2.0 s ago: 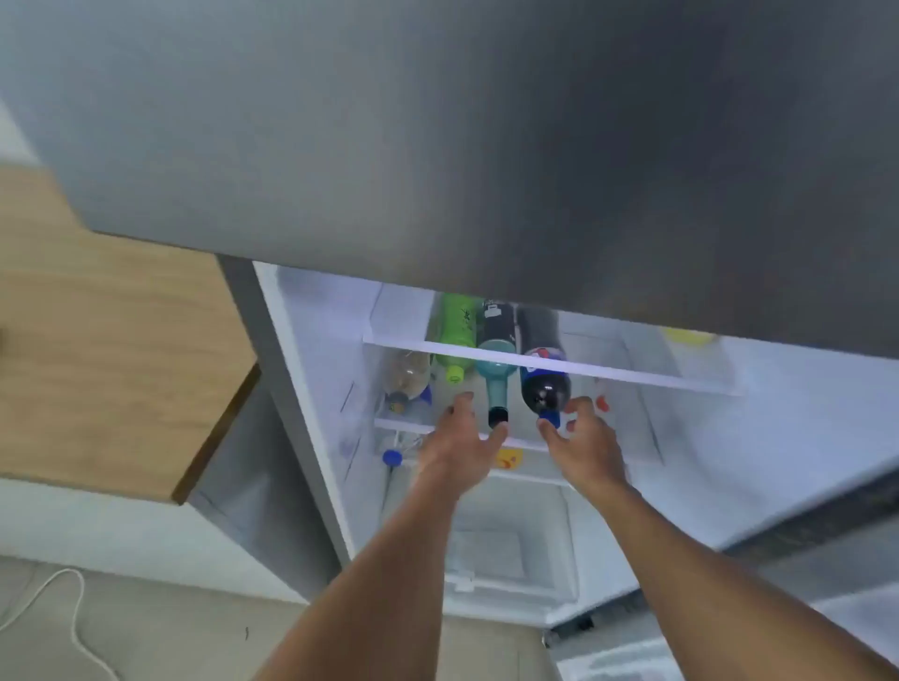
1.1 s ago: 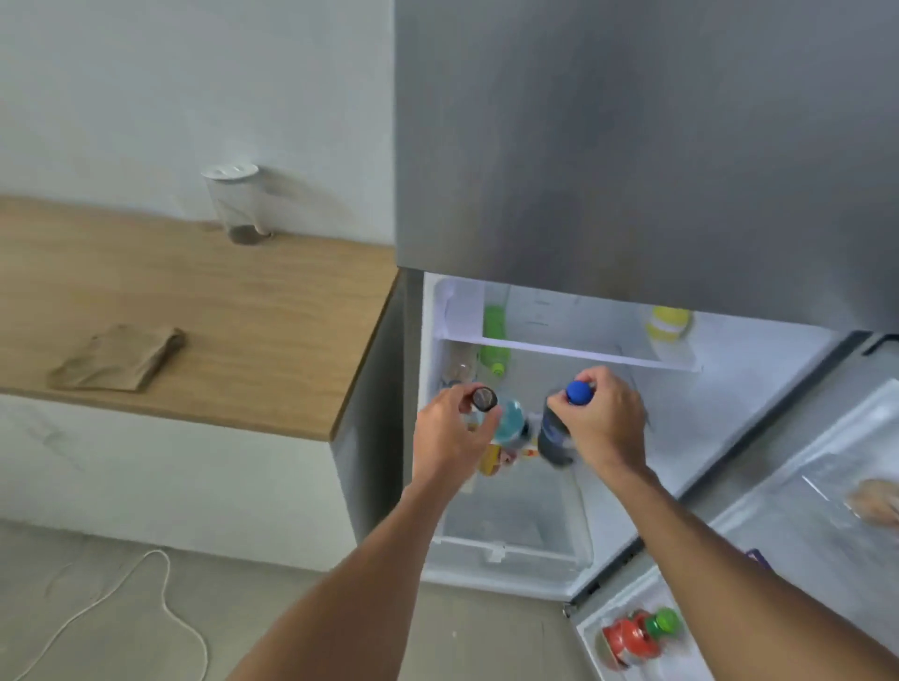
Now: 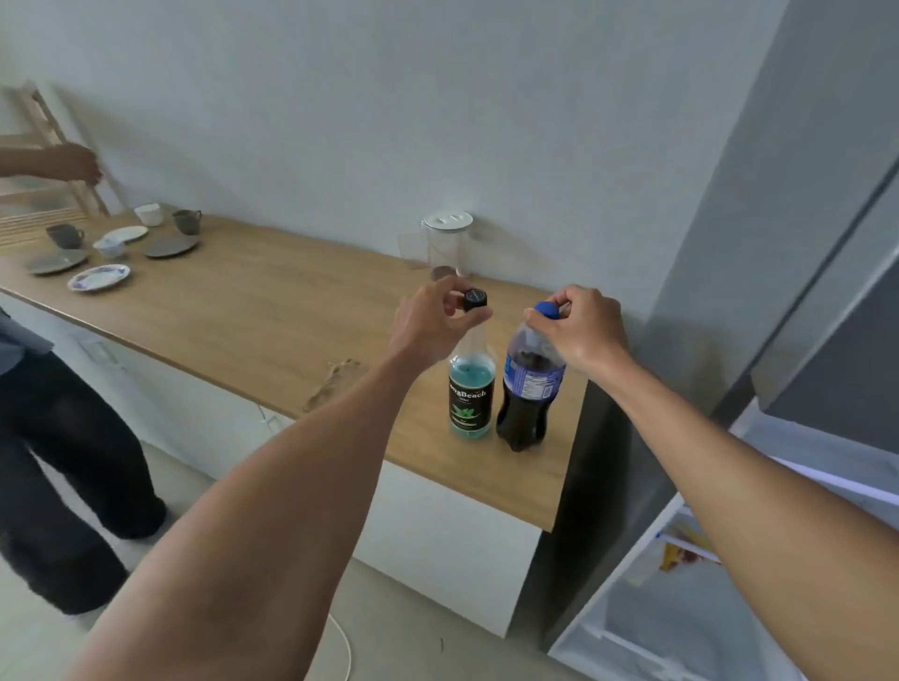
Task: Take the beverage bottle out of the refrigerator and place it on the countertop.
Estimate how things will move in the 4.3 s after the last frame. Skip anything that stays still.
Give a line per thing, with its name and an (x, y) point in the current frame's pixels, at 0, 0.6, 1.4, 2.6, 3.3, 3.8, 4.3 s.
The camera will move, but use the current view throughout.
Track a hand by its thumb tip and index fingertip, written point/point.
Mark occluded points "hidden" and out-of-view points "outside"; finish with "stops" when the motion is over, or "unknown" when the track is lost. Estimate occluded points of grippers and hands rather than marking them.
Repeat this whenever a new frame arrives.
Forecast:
teal drink bottle with black cap: (472, 376) (476, 348) stops
Pepsi bottle with blue cap: (531, 382) (527, 358) stops
clear bottle with a little brown drink: (680, 460) (680, 460) (680, 460) (742, 530) (441, 452) (464, 403) (462, 398)
green tea bottle: (732, 440) (732, 440) (732, 440) (809, 560) (564, 464) (517, 426) (512, 421)
left hand: (495, 310)/(475, 294) (489, 337)/(456, 298) (760, 570)/(720, 538) (780, 545)/(748, 527) (465, 412)/(440, 380) (477, 357)/(467, 336) (434, 362)/(416, 334)
right hand: (524, 311)/(545, 313) (538, 367)/(558, 344) (804, 568)/(804, 560) (825, 541)/(851, 541) (585, 408)/(610, 406) (513, 374)/(532, 374) (498, 374)/(529, 358)

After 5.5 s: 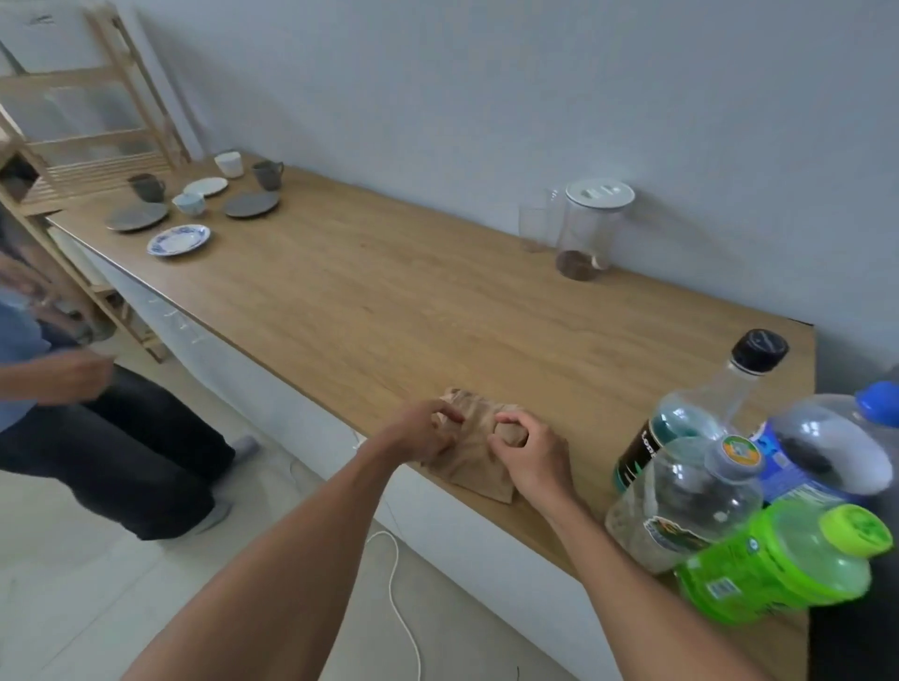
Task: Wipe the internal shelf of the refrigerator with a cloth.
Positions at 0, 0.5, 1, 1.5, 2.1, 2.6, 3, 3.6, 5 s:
brown cloth: (475, 447) (509, 584) outside outside outside outside outside outside outside
left hand: (451, 436)/(459, 425) (500, 645)/(511, 614) outside outside outside outside outside outside outside
right hand: (490, 438)/(495, 424) (561, 673)/(567, 630) outside outside outside outside outside outside outside

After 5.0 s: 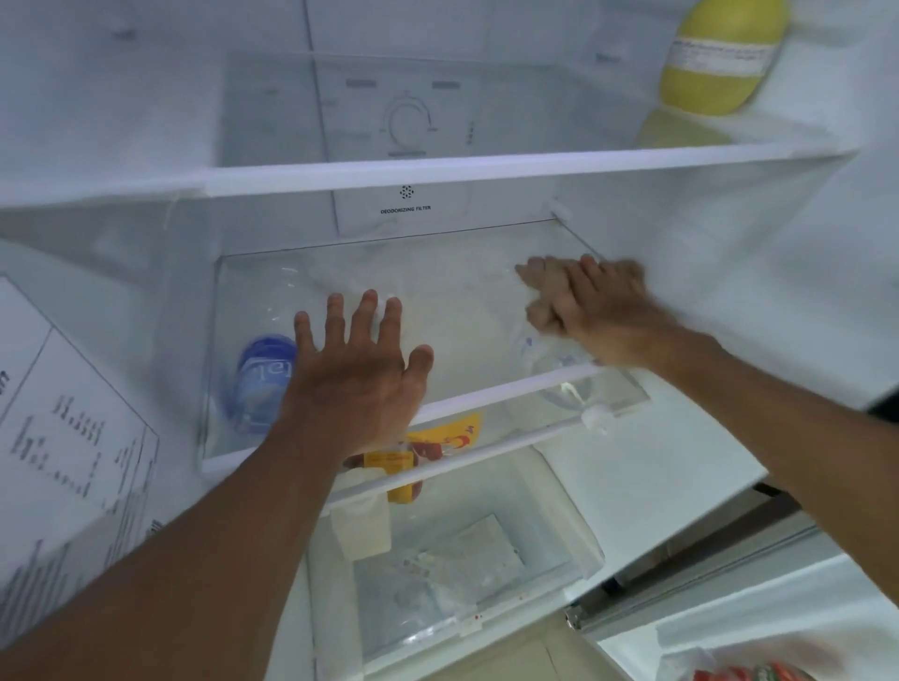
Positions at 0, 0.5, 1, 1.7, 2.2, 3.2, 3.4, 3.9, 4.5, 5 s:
brown cloth: (569, 285) (483, 296) (501, 334) (477, 247) (447, 321) hidden hidden hidden hidden hidden
left hand: (421, 357)/(394, 304) (375, 334)/(345, 317) (341, 332)/(319, 288) (335, 328)/(317, 286) (392, 316)/(355, 337) unknown
right hand: (560, 301)/(555, 266) (489, 310)/(468, 277) (509, 361)/(495, 325) (434, 255)/(439, 240) (508, 295)/(517, 293) unknown

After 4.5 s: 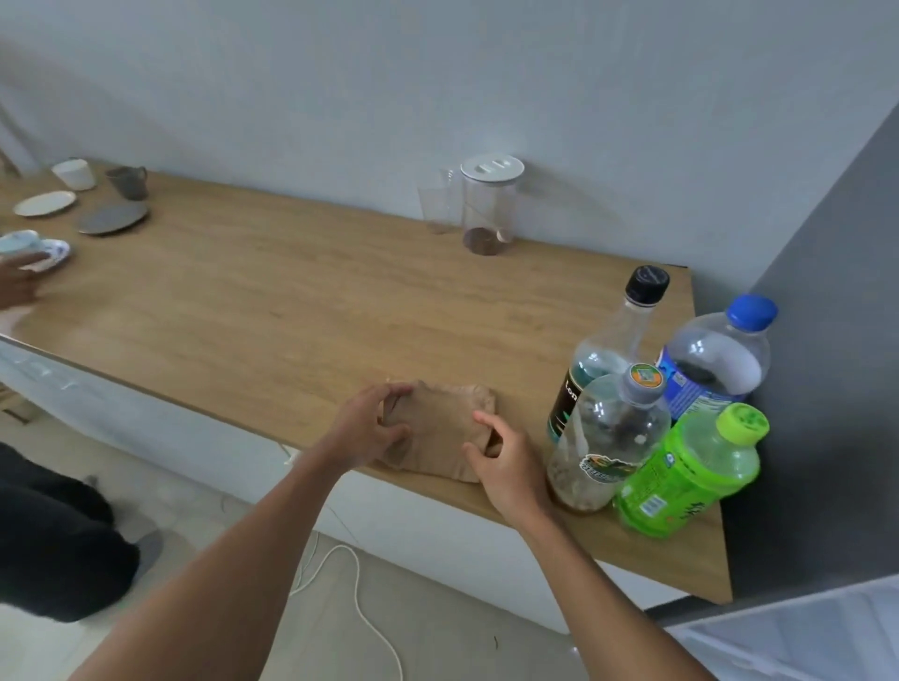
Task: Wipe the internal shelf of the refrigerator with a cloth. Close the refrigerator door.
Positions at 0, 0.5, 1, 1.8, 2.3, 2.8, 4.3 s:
lower refrigerator door: outside outside outside outside outside outside (875, 618)
left hand: (405, 433)/(409, 392) (438, 504)/(413, 448) outside unknown
right hand: (463, 448)/(472, 416) (493, 552)/(502, 495) unknown

